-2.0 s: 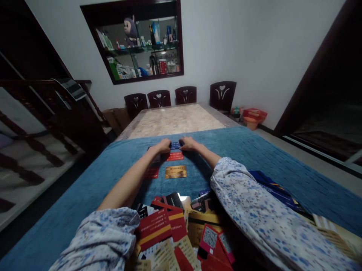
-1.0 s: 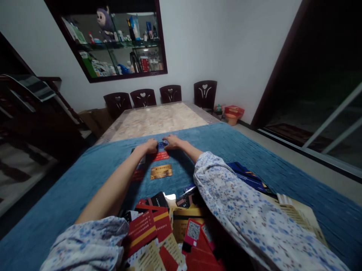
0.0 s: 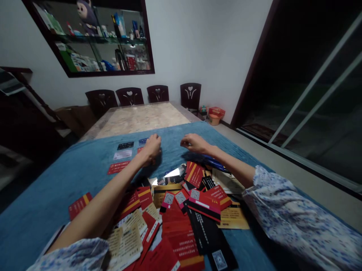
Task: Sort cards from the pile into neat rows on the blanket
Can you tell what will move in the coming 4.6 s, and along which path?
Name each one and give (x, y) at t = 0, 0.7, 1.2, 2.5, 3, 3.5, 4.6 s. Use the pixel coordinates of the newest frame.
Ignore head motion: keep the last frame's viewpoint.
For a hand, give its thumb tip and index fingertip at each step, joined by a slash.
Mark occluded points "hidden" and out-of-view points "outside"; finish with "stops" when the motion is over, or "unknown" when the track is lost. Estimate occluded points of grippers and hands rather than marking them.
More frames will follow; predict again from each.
red card with white text: hidden hidden hidden (194, 168) (192, 164) (189, 162) (180, 159)
left hand: (157, 150)/(161, 143) (195, 177)/(191, 169) (189, 174)/(190, 169) (188, 167)/(189, 166) (178, 165)/(186, 163) (179, 164)/(187, 159) (167, 169)/(176, 153)
right hand: (184, 145)/(181, 147) (195, 166)/(190, 165) (192, 162)/(186, 161) (193, 176)/(192, 171) (199, 166)/(194, 162) (198, 164)/(191, 156) (186, 162)/(181, 151)

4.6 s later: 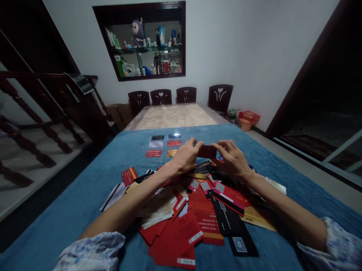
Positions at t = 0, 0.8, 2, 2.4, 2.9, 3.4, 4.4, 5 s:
red card with white text: (207, 151) (160, 147) (152, 153) (152, 153) stops
left hand: (194, 158)/(204, 146) (153, 153)/(159, 143) (147, 160)/(151, 152) (147, 158)/(151, 153) (148, 156)/(150, 151) (157, 152)/(159, 146) (209, 172)/(214, 171) (209, 174)/(213, 172)
right hand: (213, 156)/(209, 145) (167, 154)/(166, 143) (158, 159)/(161, 155) (159, 157)/(160, 153) (164, 152)/(162, 147) (191, 149)/(187, 145) (226, 177)/(215, 169) (217, 172)/(210, 168)

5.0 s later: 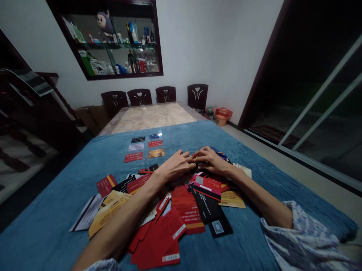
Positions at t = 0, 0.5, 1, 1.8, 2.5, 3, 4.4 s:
black card with white text: hidden hidden (190, 158) (190, 154) (187, 153) (184, 149) (143, 138)
left hand: (190, 170)/(193, 168) (188, 169)/(191, 165) (178, 159)/(186, 160) (180, 160)/(189, 152) (176, 156)/(184, 148) (174, 157)/(181, 145) (135, 145)/(140, 138)
right hand: (197, 167)/(191, 164) (196, 165)/(192, 160) (198, 159)/(194, 160) (197, 156)/(192, 150) (195, 156)/(193, 147) (191, 155)/(190, 145) (149, 143)/(149, 136)

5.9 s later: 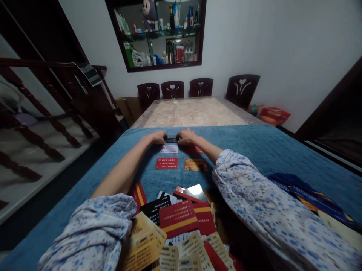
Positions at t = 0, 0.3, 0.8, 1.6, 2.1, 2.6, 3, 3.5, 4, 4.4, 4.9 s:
red card with gold logo: hidden hidden hidden hidden hidden hidden hidden hidden (275, 214) (277, 210) (274, 195)
left hand: (162, 143)/(167, 142) (164, 143)/(167, 142) (164, 142)/(168, 141) (161, 141)/(166, 133) (180, 151)/(185, 143) (220, 176)/(229, 167) (268, 222)/(277, 216) (267, 226)/(271, 224) (269, 225)/(260, 212) (261, 215)/(261, 214) (250, 197)/(262, 197)
right hand: (179, 143)/(177, 140) (179, 142)/(177, 139) (178, 142)/(178, 140) (210, 145)/(204, 142) (233, 161)/(226, 158) (267, 181)/(260, 181) (297, 212)/(287, 212) (290, 220)/(276, 212) (288, 226)/(270, 206) (294, 213)/(276, 208) (292, 203)/(272, 188)

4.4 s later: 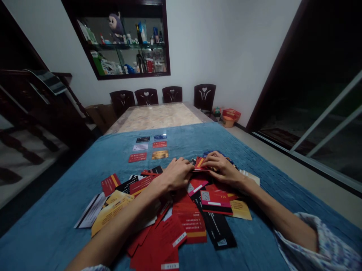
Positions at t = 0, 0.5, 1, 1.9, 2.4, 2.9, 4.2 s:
red card with gold logo: (200, 170) (199, 162) (196, 161) (195, 153) (189, 139) (180, 132) (176, 133)
left hand: (191, 174)/(194, 175) (186, 166)/(194, 165) (183, 166)/(191, 159) (183, 164)/(189, 151) (180, 150)/(183, 140) (174, 142)/(175, 135) (171, 139)/(172, 137)
right hand: (207, 169)/(200, 169) (207, 164)/(198, 159) (205, 164)/(197, 157) (201, 158)/(197, 148) (194, 146)/(191, 137) (186, 138)/(184, 131) (179, 137)/(179, 135)

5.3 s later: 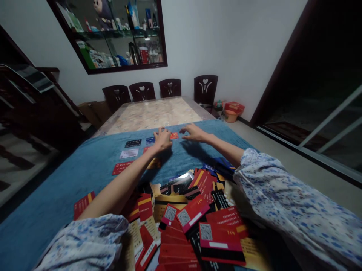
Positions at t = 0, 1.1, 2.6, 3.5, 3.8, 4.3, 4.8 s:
dark blue card with magnetic stripe: hidden (222, 167) (224, 166) (224, 159) (226, 157) (230, 154) (224, 160)
left hand: (169, 142)/(173, 137) (211, 175)/(220, 168) (210, 170)/(215, 174) (213, 160)/(223, 154) (211, 159)/(219, 154) (220, 159)/(221, 159) (214, 157)/(225, 150)
right hand: (182, 137)/(179, 134) (226, 165)/(223, 163) (231, 174)/(223, 171) (235, 167)/(225, 154) (233, 164)/(231, 159) (232, 158)/(226, 155) (229, 158)/(225, 155)

